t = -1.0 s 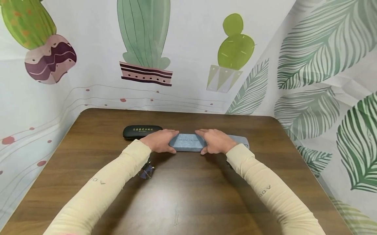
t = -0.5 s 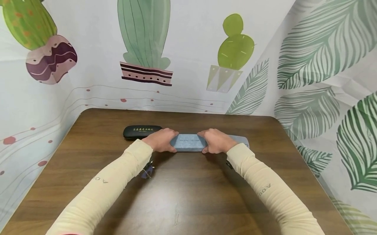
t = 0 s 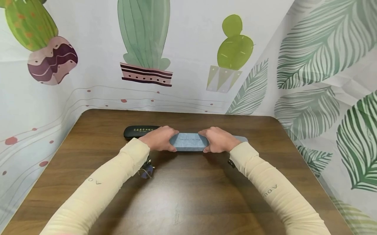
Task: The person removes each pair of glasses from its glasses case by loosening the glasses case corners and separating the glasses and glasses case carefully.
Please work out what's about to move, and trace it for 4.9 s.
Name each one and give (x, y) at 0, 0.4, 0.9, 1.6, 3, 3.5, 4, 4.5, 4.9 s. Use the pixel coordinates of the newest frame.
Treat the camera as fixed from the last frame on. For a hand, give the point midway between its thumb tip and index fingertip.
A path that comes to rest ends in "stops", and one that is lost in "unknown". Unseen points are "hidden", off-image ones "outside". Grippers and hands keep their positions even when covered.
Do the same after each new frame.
light blue glasses case: (189, 142) (189, 141) (188, 146) (186, 152) stops
left hand: (179, 144) (178, 144) (177, 150) (175, 154) stops
right hand: (202, 143) (203, 143) (203, 147) (200, 153) (200, 153) (200, 153) (200, 153) (200, 153) (200, 150)

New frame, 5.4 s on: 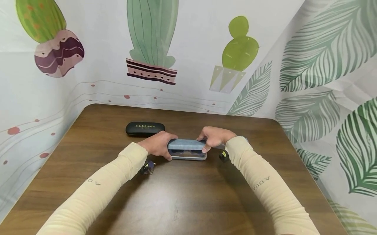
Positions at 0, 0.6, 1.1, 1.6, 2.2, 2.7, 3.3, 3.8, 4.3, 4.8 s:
blue thick-framed sunglasses: (188, 153) (188, 153) (188, 153) (188, 153) (182, 151) (181, 150) (182, 150) (183, 150) (182, 150) (184, 141)
right hand: (201, 147) (202, 146) (201, 140) (190, 154) (191, 152) (190, 152) (193, 152) (194, 152) (194, 152) (198, 144)

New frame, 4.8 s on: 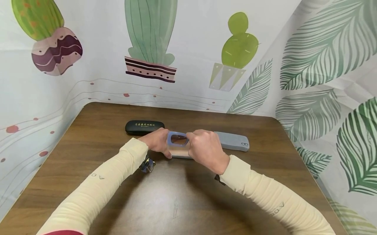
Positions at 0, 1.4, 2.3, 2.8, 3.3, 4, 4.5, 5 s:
blue thick-framed sunglasses: (181, 140) (182, 140) (181, 149) (180, 154) (179, 159) (179, 168) (179, 170) (184, 169)
right hand: (197, 142) (196, 139) (195, 149) (192, 152) (192, 158) (187, 165) (185, 167) (185, 161)

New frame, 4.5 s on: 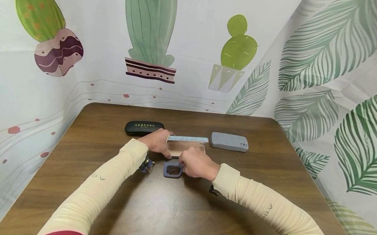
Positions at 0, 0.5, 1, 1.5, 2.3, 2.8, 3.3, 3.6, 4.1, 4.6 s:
light blue glasses case: (186, 146) (186, 146) (186, 148) (186, 148) (187, 148) (187, 148) (187, 148) (186, 148) (187, 148) (189, 134)
left hand: (174, 151) (175, 150) (175, 149) (175, 148) (175, 148) (175, 148) (175, 149) (175, 148) (175, 147) (176, 134)
right hand: (185, 167) (184, 160) (199, 135) (199, 138) (200, 143) (200, 145) (200, 149) (199, 150) (199, 150) (202, 135)

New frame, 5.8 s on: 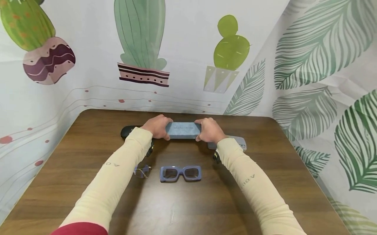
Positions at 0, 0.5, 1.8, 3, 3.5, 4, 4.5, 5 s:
grey glasses case: (233, 142) (233, 142) (233, 142) (229, 140) (236, 138) (236, 142) (239, 148) (240, 153)
left hand: (172, 130) (172, 131) (197, 138) (215, 143) (218, 139) (216, 141) (218, 142) (219, 149)
right hand: (197, 131) (196, 132) (207, 133) (236, 142) (238, 139) (238, 140) (240, 143) (241, 147)

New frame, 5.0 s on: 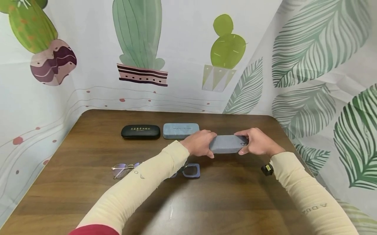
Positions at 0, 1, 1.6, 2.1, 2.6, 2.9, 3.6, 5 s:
left hand: (217, 146) (213, 152) (213, 149) (213, 148) (211, 152) stops
right hand: (239, 145) (236, 150) (236, 148) (237, 142) (234, 140) (229, 147) (226, 150) (233, 149)

